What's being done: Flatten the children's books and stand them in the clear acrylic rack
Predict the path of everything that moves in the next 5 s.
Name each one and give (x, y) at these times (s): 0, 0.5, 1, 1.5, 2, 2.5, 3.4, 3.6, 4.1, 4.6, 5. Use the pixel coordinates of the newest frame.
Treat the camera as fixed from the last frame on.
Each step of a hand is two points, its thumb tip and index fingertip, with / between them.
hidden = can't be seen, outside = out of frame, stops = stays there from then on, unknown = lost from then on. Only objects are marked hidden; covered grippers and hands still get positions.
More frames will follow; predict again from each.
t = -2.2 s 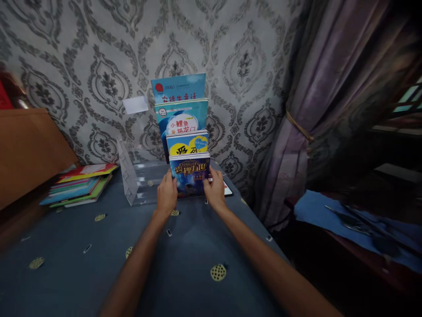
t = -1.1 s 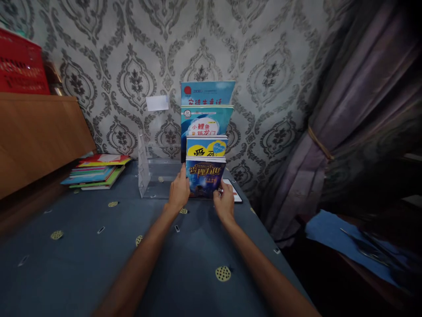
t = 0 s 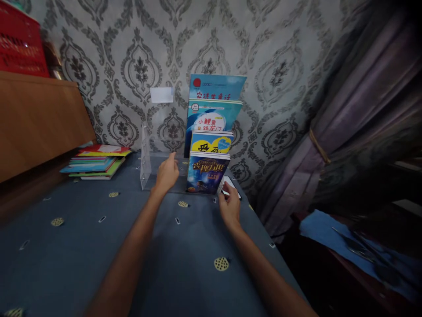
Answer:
red book with pink and white cover panel: (105, 150) (105, 150) (105, 150) (105, 150) (105, 150) (105, 150) (105, 150) (105, 150) (107, 147) (100, 150) (92, 151)
left hand: (173, 164)/(177, 153) (167, 160)/(175, 156) (179, 170)/(187, 163) (181, 171)/(186, 161) (151, 205)/(156, 199) (146, 207)/(151, 205) (122, 183)/(126, 181) (115, 163)/(117, 158) (125, 154)/(123, 151) (111, 156)/(112, 154) (112, 160)/(108, 155)
right hand: (220, 193)/(222, 181) (215, 201)/(216, 191) (217, 199)/(219, 193) (217, 200)/(216, 191) (208, 205)/(200, 201) (207, 207)/(199, 204) (167, 214)/(159, 214) (160, 215)/(151, 215) stops

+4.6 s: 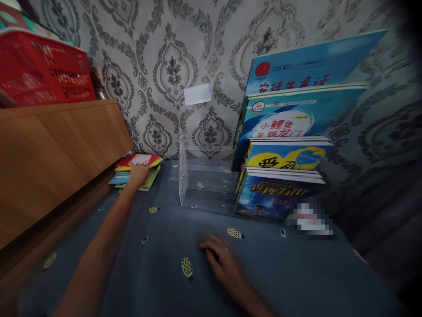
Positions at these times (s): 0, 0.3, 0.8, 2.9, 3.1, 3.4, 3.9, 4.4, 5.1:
red book with pink and white cover panel: (138, 162) (131, 164) (129, 166) (141, 223) (143, 229) (172, 275) (250, 299) (243, 295) (250, 303)
left hand: (147, 169)/(148, 166) (149, 173)/(144, 167) (137, 174)/(140, 170) (129, 219)/(124, 214) (131, 224)/(127, 218) (155, 246)/(151, 234) (204, 276)/(203, 264) (206, 253)/(218, 240) (207, 256)/(217, 242)

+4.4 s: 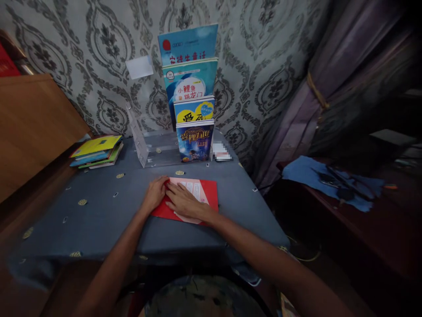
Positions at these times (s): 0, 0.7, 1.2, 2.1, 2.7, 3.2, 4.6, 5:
left hand: (162, 186)/(171, 178) (163, 187)/(170, 179) (166, 188)/(168, 188) (166, 202)/(172, 193) (171, 182)/(175, 181) (170, 183)/(173, 175) (175, 178)/(176, 170) (186, 177)/(185, 170)
right hand: (165, 203)/(164, 193) (196, 200)/(197, 185) (201, 192)/(196, 182) (202, 196)/(203, 186) (205, 204)/(204, 206) (175, 180)/(168, 171) (190, 177)/(186, 171) (189, 178)/(188, 170)

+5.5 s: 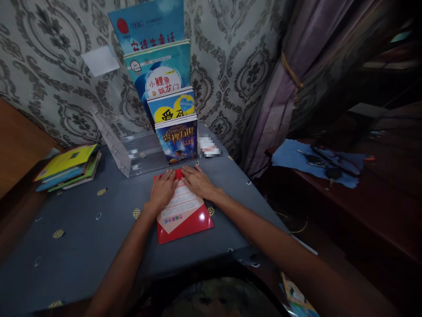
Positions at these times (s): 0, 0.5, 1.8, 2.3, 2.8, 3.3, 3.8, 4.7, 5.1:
left hand: (176, 180)/(176, 172) (180, 180)/(183, 171) (183, 179)/(188, 171) (184, 179)/(189, 170) (186, 179)/(188, 169) (190, 180)/(189, 169) (190, 179)/(190, 169) (189, 176)/(192, 169) (189, 179)/(193, 173)
right hand: (182, 178)/(179, 172) (190, 175)/(179, 173) (199, 173)/(185, 171) (197, 174)/(184, 170) (197, 174)/(184, 170) (198, 175)/(184, 171) (201, 177)/(186, 176) (203, 181)/(187, 179) (204, 184)/(187, 180)

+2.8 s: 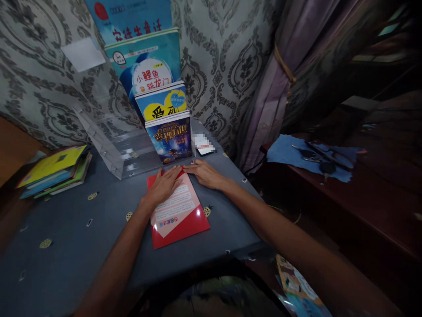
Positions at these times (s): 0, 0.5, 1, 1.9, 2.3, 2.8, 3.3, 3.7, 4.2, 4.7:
left hand: (181, 179)/(182, 168) (185, 180)/(183, 169) (184, 179)/(185, 168) (183, 176)/(187, 169) (183, 179)/(188, 172) (180, 174)/(185, 167) (181, 172)/(184, 165) (180, 176)/(184, 169) (180, 178)/(185, 171) (182, 189)/(189, 182)
right hand: (192, 173)/(179, 170) (193, 175)/(178, 171) (196, 176)/(180, 176) (198, 180)/(181, 179) (199, 183)/(182, 180) (200, 183)/(179, 177) (199, 180)/(180, 176) (198, 181)/(180, 177) (203, 194)/(185, 190) (203, 194)/(186, 190)

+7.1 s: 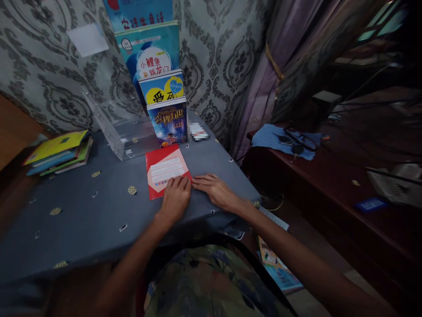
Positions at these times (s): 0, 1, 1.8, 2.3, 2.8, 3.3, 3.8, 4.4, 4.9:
left hand: (189, 188)/(192, 182) (160, 209)/(160, 194) (158, 208)/(158, 196) (157, 207)/(158, 196) (156, 207)/(158, 194) (157, 196)/(157, 186) (151, 166)/(154, 160) stops
right hand: (204, 190)/(187, 187) (202, 195)/(187, 189) (169, 196)/(149, 198) (162, 190)/(147, 192) (155, 166)/(144, 168) (154, 160)/(144, 162) (154, 161)/(145, 158) (170, 154)/(167, 150) (181, 162)/(178, 156)

